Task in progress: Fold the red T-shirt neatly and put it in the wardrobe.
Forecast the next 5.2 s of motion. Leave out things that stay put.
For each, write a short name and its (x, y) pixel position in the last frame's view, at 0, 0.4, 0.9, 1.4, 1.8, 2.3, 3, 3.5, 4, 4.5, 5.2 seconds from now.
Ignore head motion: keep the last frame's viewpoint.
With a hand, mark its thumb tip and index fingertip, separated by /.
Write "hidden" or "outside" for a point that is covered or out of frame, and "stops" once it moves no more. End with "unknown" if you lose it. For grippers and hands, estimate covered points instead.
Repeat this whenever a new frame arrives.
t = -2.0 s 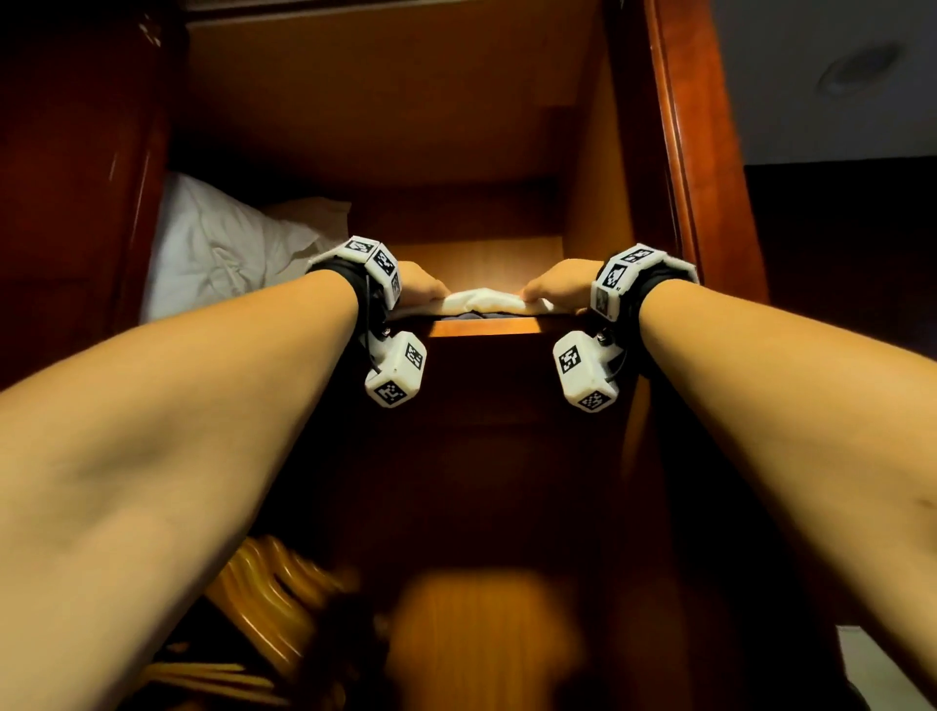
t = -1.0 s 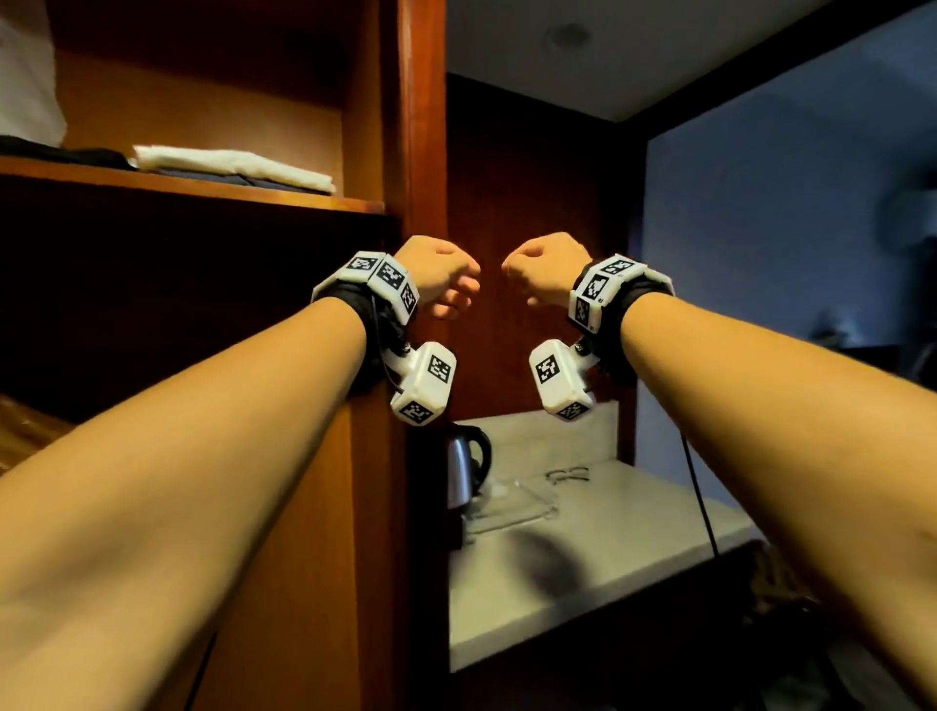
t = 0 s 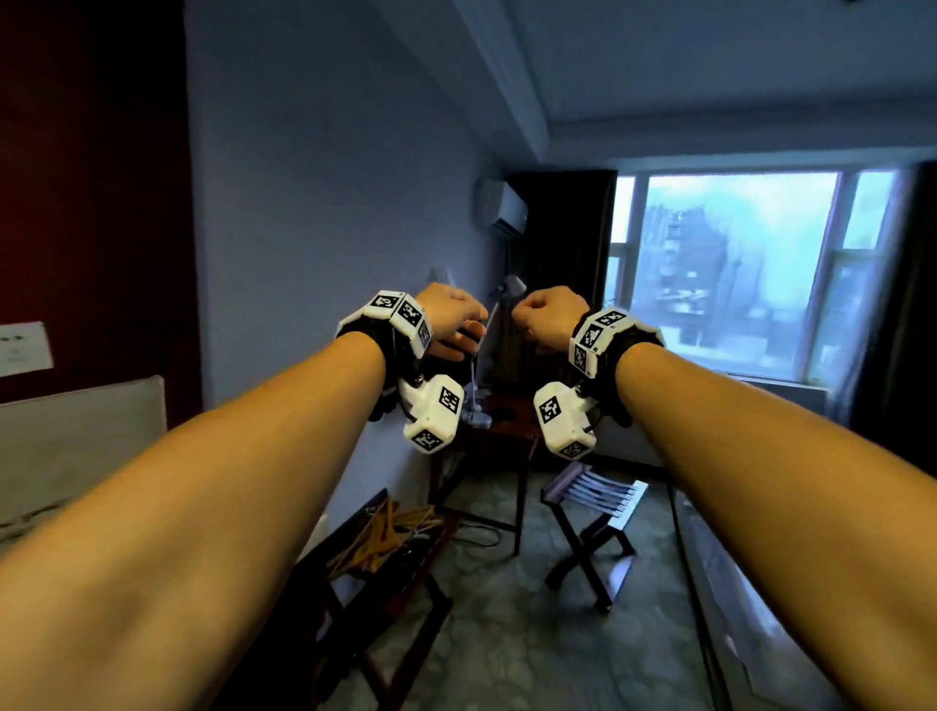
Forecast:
red T-shirt: hidden hidden hidden (791, 489) (791, 489) (791, 489) (791, 489) (791, 489) (799, 489) (802, 470) (811, 438)
left hand: (483, 314)/(488, 317) (540, 330)/(547, 336) (630, 350)/(632, 355) (679, 352)/(680, 359) (709, 362)/(710, 367) (743, 383)/(744, 386) (765, 419)/(766, 423) (766, 460)/(765, 462) (770, 474)/(768, 476) (786, 459)/(783, 460) (810, 410)/(807, 417)
right hand: (514, 314)/(511, 327) (567, 337)/(566, 345) (653, 354)/(652, 358) (701, 354)/(700, 364) (731, 365)/(732, 374) (763, 391)/(761, 394) (785, 434)/(782, 434) (783, 469)/(780, 470) (782, 480)/(788, 486) (779, 462)/(780, 463) (827, 426)/(827, 428)

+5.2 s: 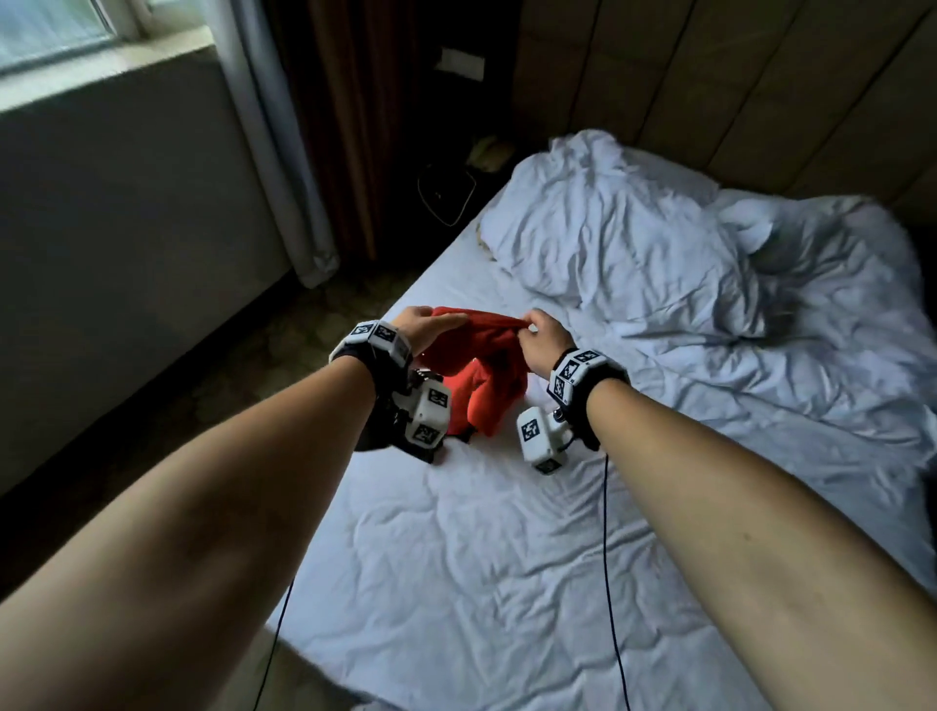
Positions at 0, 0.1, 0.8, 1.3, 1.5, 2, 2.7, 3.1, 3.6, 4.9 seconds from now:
red T-shirt: (477, 367) (504, 368) (545, 440) (548, 391) (551, 408) (558, 396) (603, 352) (633, 447) (643, 488) (801, 611)
left hand: (477, 316)/(457, 329) (485, 306)/(476, 309) (618, 199)/(646, 216) (615, 205)/(604, 231) (600, 280)/(598, 259) (608, 158)/(583, 141) (627, 193)/(566, 175) (719, 227)/(695, 225) (737, 215)/(713, 212) (730, 342)/(706, 292)
right hand: (524, 330)/(516, 331) (548, 317)/(531, 312) (622, 323)/(618, 318) (698, 209)/(670, 201) (701, 181)/(688, 140) (805, 147)/(769, 202) outside (906, 213)/(874, 144) (830, 262)/(809, 213) outside

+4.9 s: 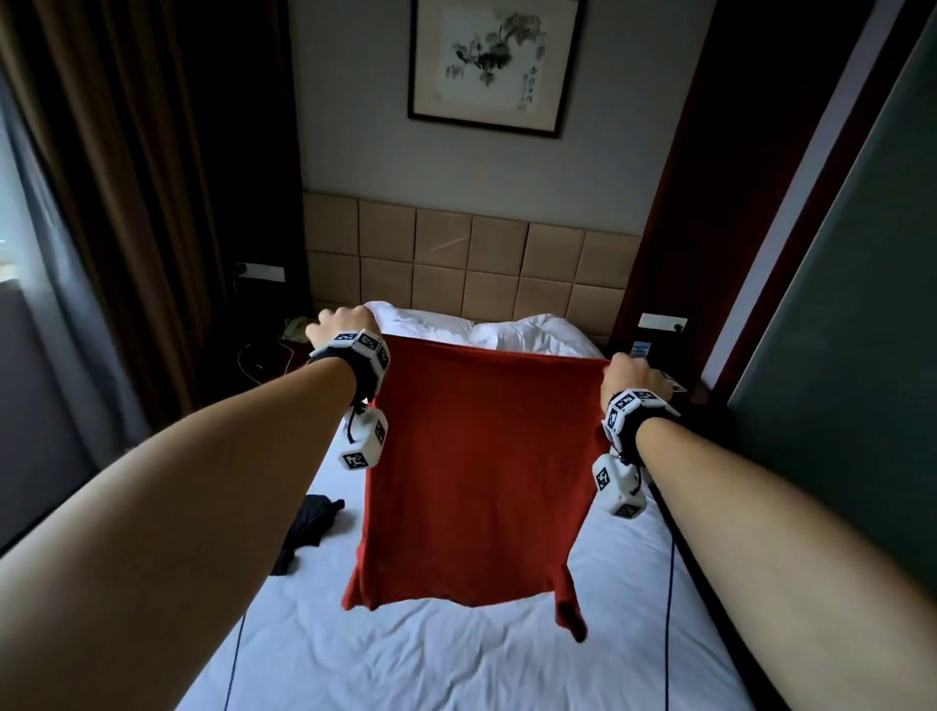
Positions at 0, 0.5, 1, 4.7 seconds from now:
red T-shirt: (476, 472) (476, 511) (479, 459) hidden
left hand: (364, 338)/(359, 328) (399, 367)/(383, 334) (412, 313)/(409, 315) unknown
right hand: (621, 369)/(617, 367) (626, 397)/(630, 397) (587, 342)/(578, 346) unknown

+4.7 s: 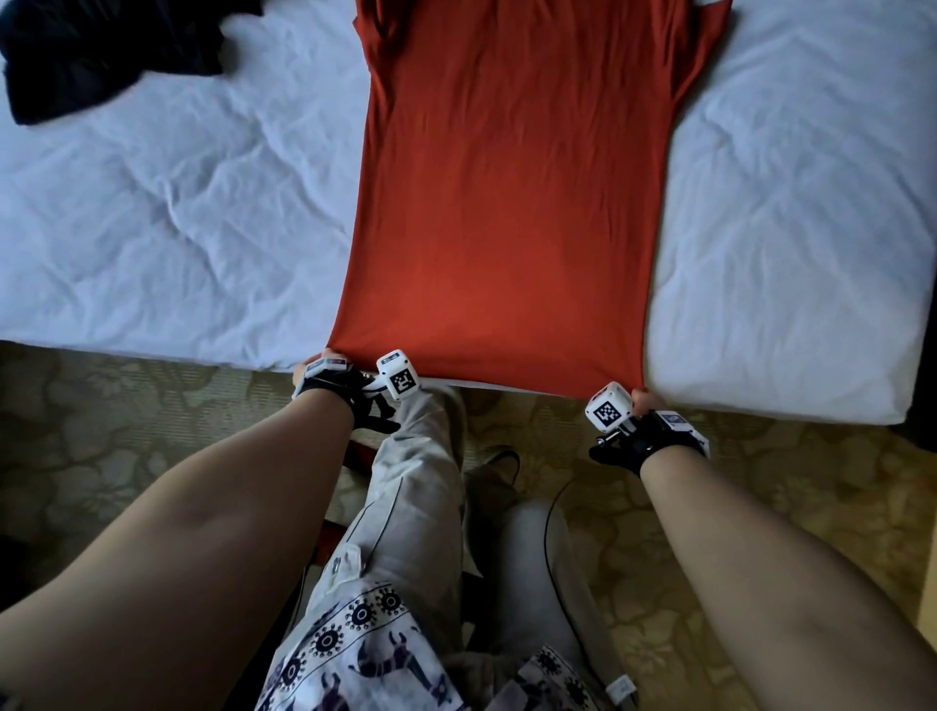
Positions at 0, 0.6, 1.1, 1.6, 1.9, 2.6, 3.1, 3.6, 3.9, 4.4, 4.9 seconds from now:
red T-shirt: hidden (528, 168) (528, 168) (528, 168) (528, 168) (551, 168) (554, 191) (520, 108) (519, 112) (527, 113) (531, 108)

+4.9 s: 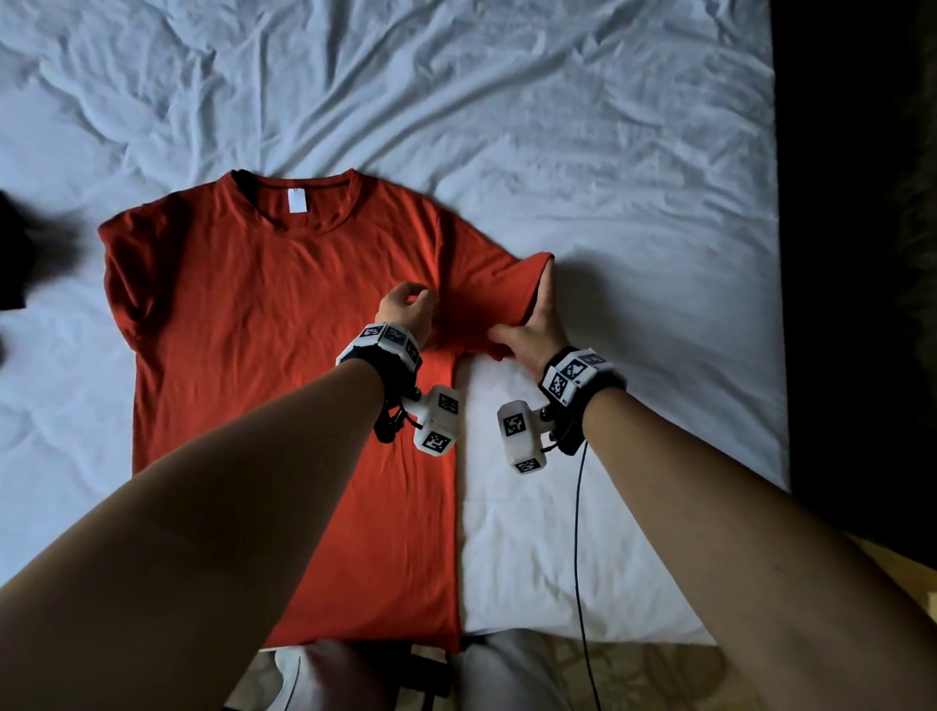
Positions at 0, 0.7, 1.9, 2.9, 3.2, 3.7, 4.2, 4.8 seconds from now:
red T-shirt: (293, 374) (288, 374) (292, 412) (296, 405) (291, 406) (305, 403) (313, 403) (281, 406)
left hand: (435, 294)/(438, 295) (413, 314)/(418, 315) (91, 312)/(115, 318) (70, 274)/(56, 293) (51, 262)/(48, 245) (53, 312)/(26, 276) (67, 292)/(84, 322) (34, 273)/(40, 250)
right hand: (491, 336)/(550, 268) (509, 350)/(549, 295) (194, 314)/(189, 316) (170, 301)/(178, 295) (169, 303)/(184, 295) (133, 330)/(134, 268) (142, 286)/(169, 249) (112, 275)/(111, 285)

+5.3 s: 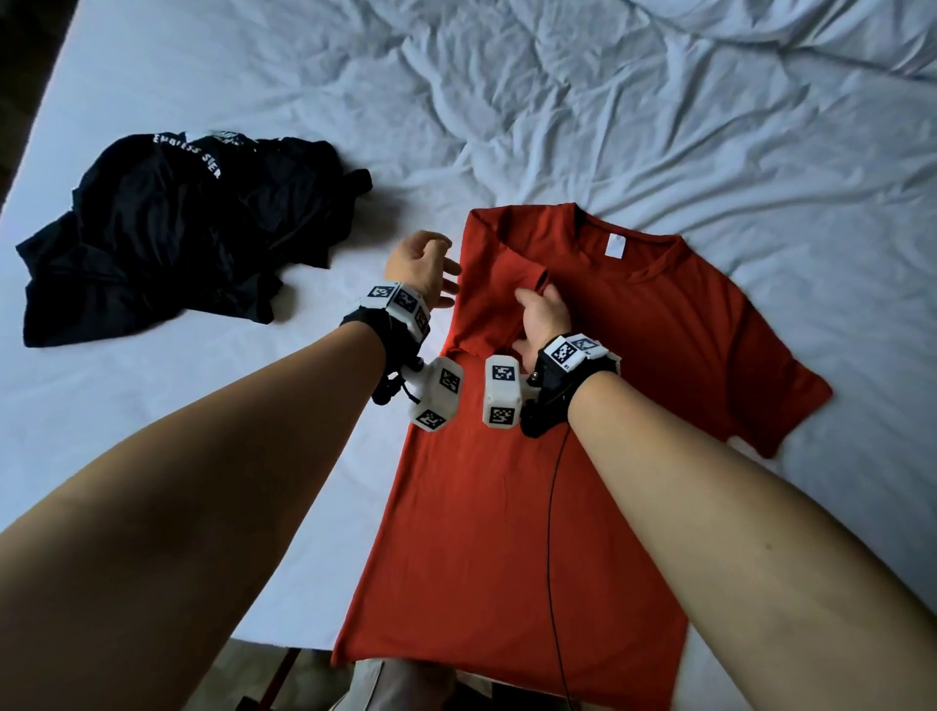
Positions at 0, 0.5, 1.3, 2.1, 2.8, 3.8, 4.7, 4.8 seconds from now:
red T-shirt: (549, 440) (542, 458) (542, 458) (558, 487) (523, 478) (548, 451) (524, 440) (517, 439)
left hand: (438, 252)/(456, 251) (535, 304)/(547, 308) (748, 364)/(765, 370) (826, 358)/(799, 371) (690, 333)/(664, 334) (741, 347)/(740, 329) unknown
right hand: (512, 292)/(514, 280) (605, 345)/(598, 332) (810, 420)/(783, 432) (805, 395)/(796, 370) (780, 393)/(766, 390) (715, 399)/(722, 399) (648, 365)/(643, 366) (639, 368)/(637, 373)

